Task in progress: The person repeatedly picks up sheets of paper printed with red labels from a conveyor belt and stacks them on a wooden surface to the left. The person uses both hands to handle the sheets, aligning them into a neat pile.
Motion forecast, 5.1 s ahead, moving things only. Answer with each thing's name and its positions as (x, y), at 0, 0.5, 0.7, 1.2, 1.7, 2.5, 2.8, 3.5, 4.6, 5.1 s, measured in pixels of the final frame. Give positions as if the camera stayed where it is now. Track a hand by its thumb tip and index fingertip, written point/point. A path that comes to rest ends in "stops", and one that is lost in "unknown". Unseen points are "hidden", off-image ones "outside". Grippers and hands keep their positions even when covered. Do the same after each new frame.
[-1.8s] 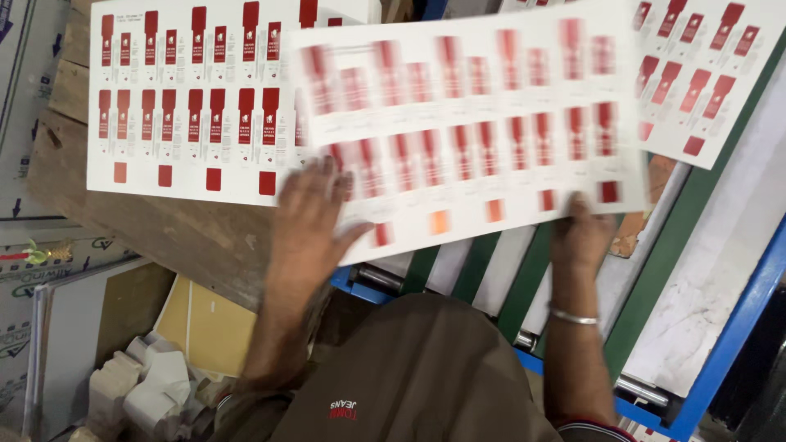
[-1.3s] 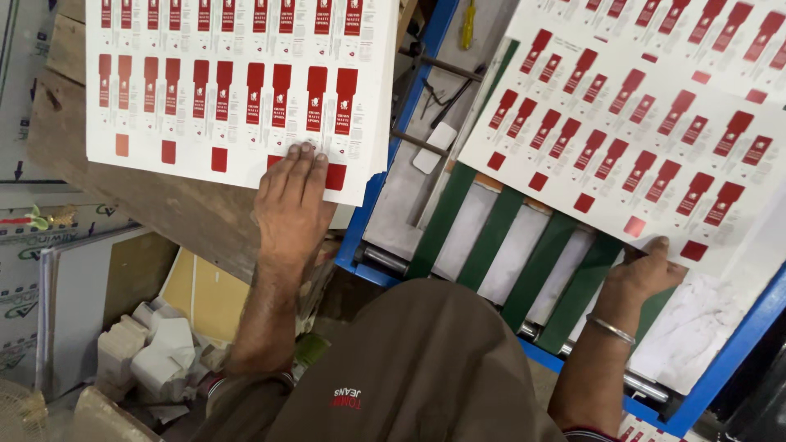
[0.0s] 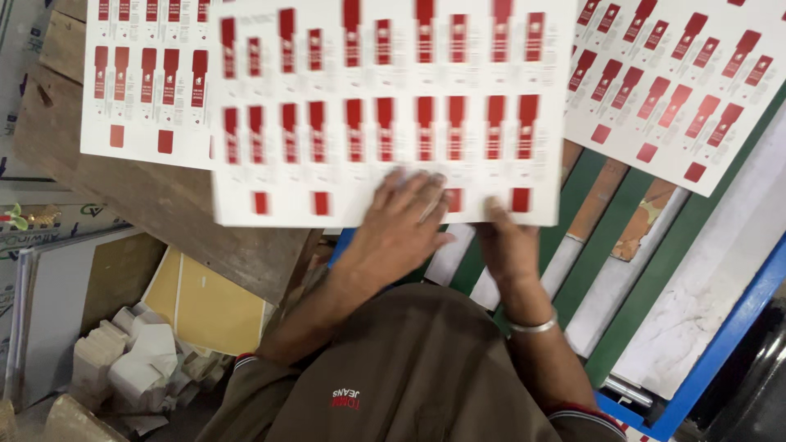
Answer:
white sheet with red labels: (387, 110) (625, 133) (603, 150) (614, 126) (655, 42) (655, 42) (655, 42) (655, 42) hidden hidden
white sheet with red labels: (150, 74) (231, 80) (236, 81) (242, 82) (267, 75) (620, 139) (604, 144) (614, 74) stops
white sheet with red labels: hidden hidden hidden hidden (106, 67) (242, 75) (239, 80) (227, 79) (598, 160) (600, 131)
left hand: (447, 238)/(441, 190) (328, 172)/(315, 141) (325, 175)/(317, 148) (322, 196)/(320, 152) (327, 189)/(333, 154) (328, 176)/(326, 147) (323, 177)/(330, 152) (280, 176)/(286, 137) (334, 161)/(318, 130) (323, 170)/(321, 143)
right hand: (495, 205)/(509, 172) (668, 233)/(681, 231) (648, 242)/(669, 232) (658, 217)/(654, 202) (567, 219)/(563, 199) (662, 236)/(679, 227) (649, 237)/(666, 222) (617, 215)/(617, 210) (635, 241)/(663, 235) (649, 213)/(660, 202)

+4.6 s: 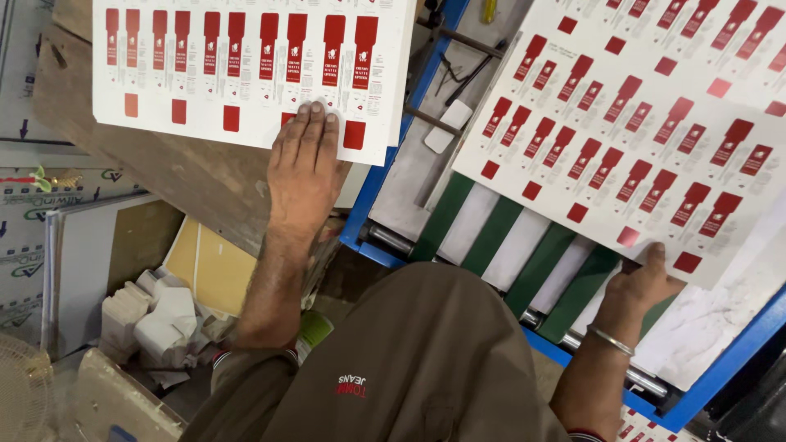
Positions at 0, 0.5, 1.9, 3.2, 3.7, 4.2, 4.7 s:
white sheet with red labels: (626, 153) (630, 123) (693, 40) hidden hidden hidden hidden
white sheet with red labels: (246, 59) (249, 67) (638, 136) (657, 78) stops
white sheet with red labels: hidden hidden (243, 53) (257, 67) (354, 88) (657, 123) (631, 131)
white sheet with red labels: hidden hidden hidden hidden (103, 83) (222, 59) (235, 67)
left hand: (345, 148)/(329, 116) (333, 158)/(332, 130) (346, 144)/(326, 105) (348, 175)/(351, 145) (431, 232)/(431, 187) (317, 168)/(315, 136) (319, 166)/(325, 138)
right hand: (660, 242)/(691, 237) (678, 213)/(690, 201) (670, 226)/(687, 216) (590, 241)/(584, 232) (473, 196)/(479, 171) (697, 230)/(713, 224) (687, 227)/(708, 215)

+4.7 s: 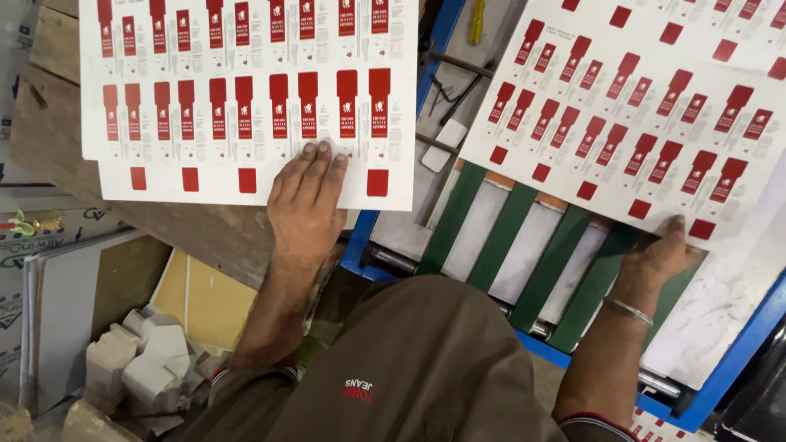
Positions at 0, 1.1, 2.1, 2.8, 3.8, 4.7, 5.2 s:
white sheet with red labels: (620, 129) (716, 82) (716, 82) hidden hidden hidden hidden
white sheet with red labels: (255, 88) (485, 112) (613, 117) (625, 77) (625, 77) hidden hidden
white sheet with red labels: hidden (196, 68) (243, 86) (373, 107) (614, 142) (642, 59) (642, 59)
white sheet with red labels: hidden hidden hidden (137, 89) (240, 85) (361, 100) (606, 125)
white sheet with red labels: hidden hidden hidden hidden hidden (131, 79) (231, 77)
left hand: (335, 181)/(340, 153) (410, 208)/(384, 149) (339, 165)/(337, 139) (486, 226)/(478, 168) (338, 157)/(332, 139) (451, 209)/(459, 169) (352, 157)/(322, 112)
right hand: (682, 216)/(700, 203) (585, 188)/(609, 163) (677, 203)/(677, 188) (516, 198)/(525, 157) (674, 230)/(688, 213) (510, 217)/(503, 184) (684, 216)/(703, 200)

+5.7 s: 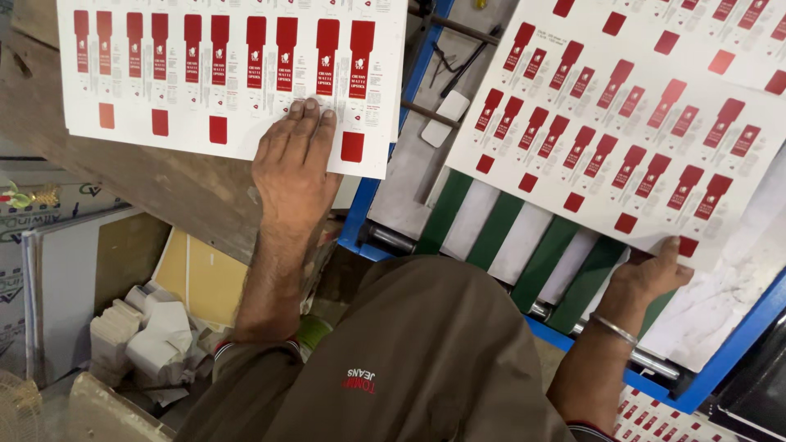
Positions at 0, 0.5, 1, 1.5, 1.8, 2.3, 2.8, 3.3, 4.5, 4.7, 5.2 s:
white sheet with red labels: (614, 141) (652, 25) (652, 25) (652, 25) (652, 25) (652, 25) hidden hidden hidden hidden hidden
white sheet with red labels: (231, 61) (218, 68) (407, 90) (641, 140) (613, 156) (620, 125) (631, 85) (631, 85) (631, 85) hidden hidden
white sheet with red labels: hidden hidden (130, 65) (218, 61) (228, 66) (225, 68) (251, 56) (501, 100) (613, 83) stops
white sheet with red labels: hidden hidden hidden hidden hidden hidden (71, 59) (71, 59) (220, 61) (220, 64) (374, 79)
left hand: (338, 141)/(326, 114) (303, 153)/(304, 109) (474, 221)/(476, 167) (338, 145)/(336, 105) (330, 142)/(339, 113) (334, 146)/(336, 116) (329, 140)/(333, 97) (413, 181)/(393, 119) (326, 143)/(314, 104) (309, 135)/(304, 99) (466, 218)/(465, 166)
right hand: (676, 236)/(690, 223) (656, 225)/(645, 219) (519, 193)/(536, 154) (685, 232)/(702, 231) (655, 243)/(678, 234) (672, 220)/(657, 205) (576, 197)/(564, 178) (614, 184)/(644, 156) (664, 226)/(652, 219) (632, 216)/(622, 211) (520, 177)/(532, 147)

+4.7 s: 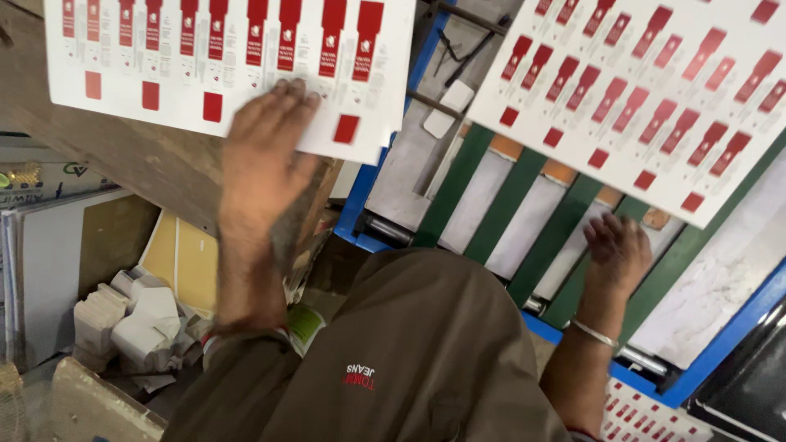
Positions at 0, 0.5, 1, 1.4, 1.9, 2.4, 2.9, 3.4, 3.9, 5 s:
white sheet with red labels: (224, 52) (398, 84) (639, 136) (622, 139) (663, 98) (663, 98) (663, 98) (663, 98) hidden hidden
white sheet with red labels: hidden (122, 45) (225, 46) (235, 47) (213, 51) (423, 81) (638, 139) (612, 145) (626, 109) (626, 109)
white sheet with red labels: hidden hidden hidden hidden hidden (132, 39) (226, 42) (235, 38) (233, 33) (663, 135)
left hand: (314, 129)/(310, 91) (472, 221)/(474, 167) (347, 130)/(347, 90) (348, 128)/(351, 100) (298, 111)/(297, 74) (477, 217)/(474, 154) (347, 128)/(341, 84) (343, 128)/(343, 98) (324, 136)/(314, 92) (358, 120)/(352, 83)
right hand: (636, 221)/(625, 216) (529, 181)/(541, 149) (691, 238)/(708, 230) (670, 239)/(686, 226) (625, 222)/(622, 212) (551, 182)/(574, 144) (690, 243)/(713, 237) (668, 240)/(684, 232) (654, 233)/(646, 226) (681, 240)/(701, 237)

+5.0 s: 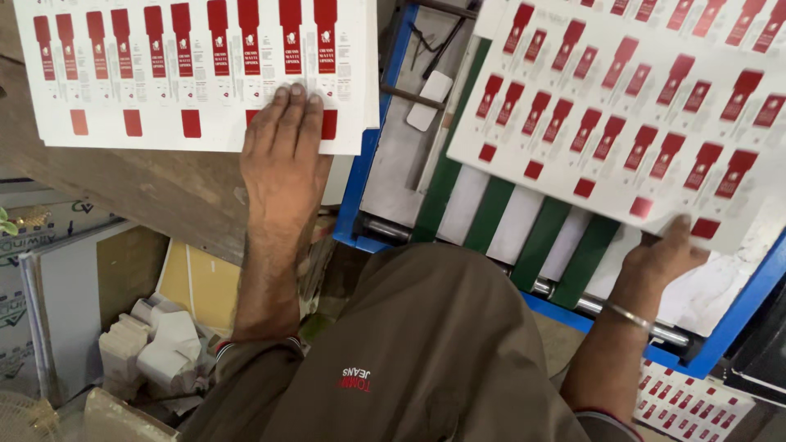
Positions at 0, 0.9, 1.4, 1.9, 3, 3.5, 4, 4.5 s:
white sheet with red labels: (620, 120) (611, 82) (611, 82) (611, 82) (611, 82) (611, 82) hidden hidden
white sheet with red labels: (196, 52) (189, 71) (356, 90) (609, 106) (616, 77) stops
white sheet with red labels: hidden hidden (88, 75) (181, 61) (189, 77) (217, 54) (536, 111) (648, 152)
white sheet with red labels: hidden hidden hidden hidden hidden (1, 75) (1, 75) (209, 74)
left hand: (326, 137)/(313, 103) (270, 144)/(267, 109) (456, 213)/(458, 163) (328, 139)/(305, 86) (301, 148)/(292, 113) (337, 178)/(332, 131) (397, 243)/(378, 180) (341, 188)/(344, 160)
right hand: (681, 215)/(703, 209) (655, 197)/(644, 190) (497, 185)/(508, 140) (690, 199)/(716, 184) (655, 216)/(649, 206) (504, 197)/(495, 168) (637, 186)/(678, 150) (700, 234)/(726, 226)

